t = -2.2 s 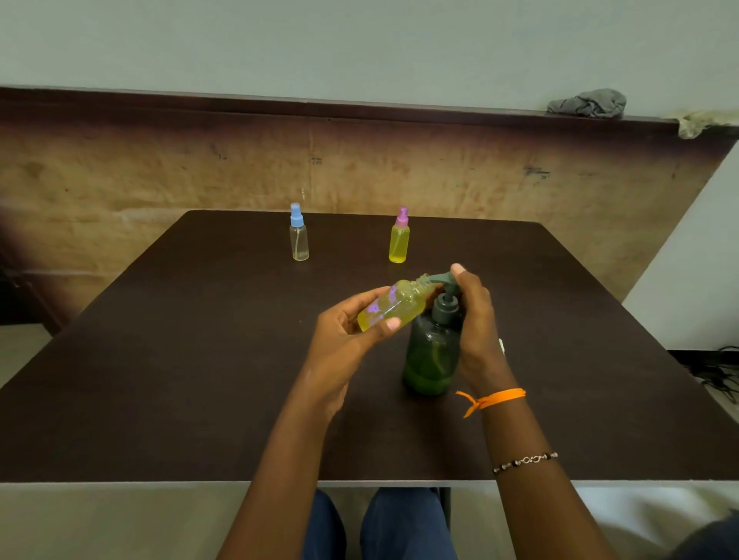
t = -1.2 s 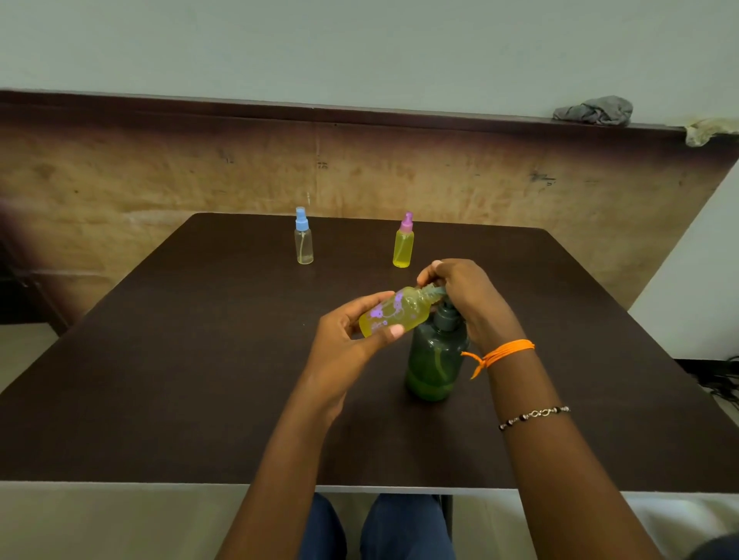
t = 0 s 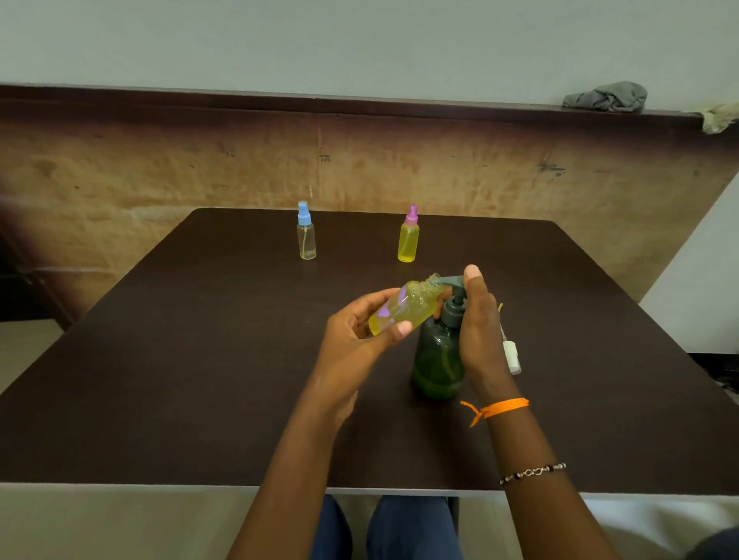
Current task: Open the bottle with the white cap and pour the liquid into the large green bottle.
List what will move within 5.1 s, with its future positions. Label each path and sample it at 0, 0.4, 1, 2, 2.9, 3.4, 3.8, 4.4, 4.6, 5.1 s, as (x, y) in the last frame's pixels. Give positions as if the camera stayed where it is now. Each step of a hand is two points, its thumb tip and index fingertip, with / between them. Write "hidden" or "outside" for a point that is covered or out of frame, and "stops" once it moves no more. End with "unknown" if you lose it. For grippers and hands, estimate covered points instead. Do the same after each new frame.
small bottle with purple print and yellow liquid: (405, 307) (410, 313) (407, 308) (381, 305) (386, 316) (385, 305) (375, 299) (379, 299) (378, 295) (367, 288)
white spray cap with tube: (512, 356) (512, 356) hidden (545, 247) (415, 258) (425, 254) (415, 248) (411, 234) (410, 231) (388, 217)
left hand: (410, 325)/(405, 290) (413, 329)/(409, 296) (410, 324)/(409, 290) (385, 320)/(382, 287) (375, 322)/(389, 299) (386, 316)/(383, 282) (383, 309)/(375, 272) (364, 290)/(395, 288) (392, 298)/(386, 275) (350, 272)/(397, 280)
right hand: (463, 263)/(420, 305) (464, 269)/(441, 305) (513, 279)/(480, 299) (533, 246)/(534, 231) (417, 279)/(393, 262) (397, 268)/(400, 260) (383, 262)/(399, 259) (388, 262)/(391, 251) (376, 246)/(400, 252) (378, 219)/(367, 238)

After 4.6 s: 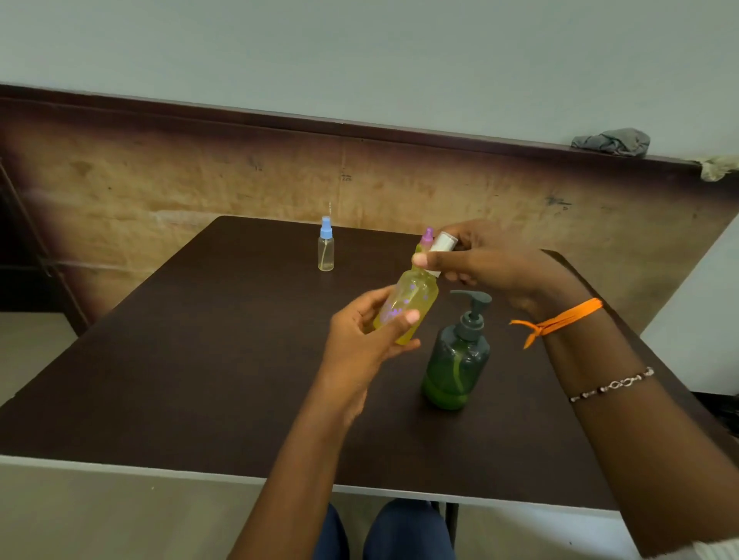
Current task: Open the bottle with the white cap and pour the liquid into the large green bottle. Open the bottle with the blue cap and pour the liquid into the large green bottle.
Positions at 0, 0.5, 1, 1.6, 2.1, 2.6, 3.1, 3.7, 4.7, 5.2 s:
small bottle with purple print and yellow liquid: (408, 305) (402, 298) (397, 307) (357, 299) (359, 289) (370, 259) stops
white spray cap with tube: (440, 251) (425, 237) (417, 249) (382, 264) (365, 255) (373, 234) stops
small slim clear bottle: (326, 254) (326, 254) (326, 254) (326, 254) (326, 254) (326, 254) (326, 254) (325, 295) (372, 366) (380, 343)
blue spray cap with tube: (326, 229) (326, 229) (326, 229) (326, 229) (326, 229) (326, 229) (326, 229) (326, 258) (404, 301) (415, 314)
left hand: (418, 309)/(413, 289) (386, 283)/(425, 293) (392, 292)/(423, 305) (376, 307)/(365, 280) (362, 281)/(370, 271) (319, 260)/(321, 250) (309, 259)/(310, 249) (327, 274)/(332, 268) (389, 334)/(397, 334) (400, 341)/(405, 320)
right hand: (407, 261)/(426, 269) (412, 238)/(401, 254) (404, 257)/(391, 270) (369, 283)/(364, 274) (350, 301)/(357, 270) (364, 260)/(375, 251) (320, 261)/(342, 235) (313, 298)/(319, 283) (378, 317)/(388, 327) (403, 329)/(390, 305)

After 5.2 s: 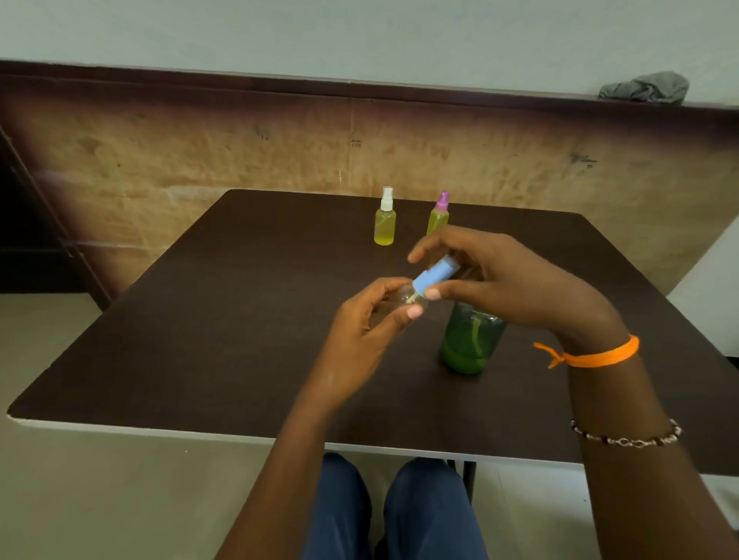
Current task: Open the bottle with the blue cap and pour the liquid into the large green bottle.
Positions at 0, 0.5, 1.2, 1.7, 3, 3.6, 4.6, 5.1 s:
small slim clear bottle: (397, 308) (398, 309) (414, 311) (421, 316) (427, 291) (430, 287) (439, 273) (437, 271)
blue spray cap with tube: (434, 276) (438, 278) (590, 270) (515, 350) hidden hidden hidden hidden
left hand: (418, 304)/(424, 282) (424, 305)/(429, 291) (429, 312)/(437, 297) (439, 305)/(444, 293) (439, 279)/(444, 270) (444, 276)/(449, 266) (466, 275)/(459, 249) (465, 278)/(458, 247)
right hand: (422, 291)/(408, 268) (428, 292)/(415, 282) (576, 270)/(577, 253) (509, 347)/(519, 343) (494, 228)/(467, 276) (490, 242)/(465, 288) (491, 248)/(453, 268) unknown

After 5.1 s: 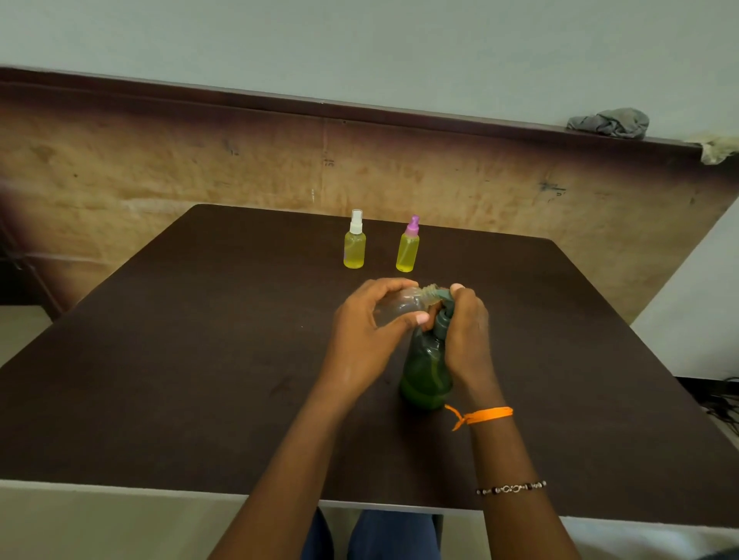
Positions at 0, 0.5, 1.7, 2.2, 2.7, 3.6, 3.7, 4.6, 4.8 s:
small slim clear bottle: (400, 305) (399, 301) (400, 297) (399, 296) (395, 298) (394, 298) (393, 294) stops

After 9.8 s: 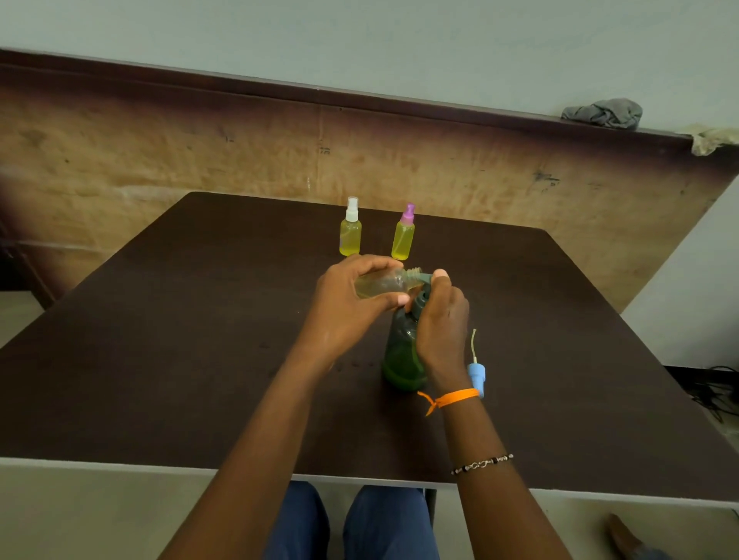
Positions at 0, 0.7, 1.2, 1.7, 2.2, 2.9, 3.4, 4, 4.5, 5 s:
right hand: (439, 267)/(412, 308) (425, 258)/(407, 261) (416, 262)/(400, 267) (414, 266)/(403, 271) (420, 267)/(410, 272) (419, 272)/(413, 275) (421, 271)/(411, 273) (413, 251)/(407, 271) (414, 261)/(404, 273) (412, 251)/(404, 273)

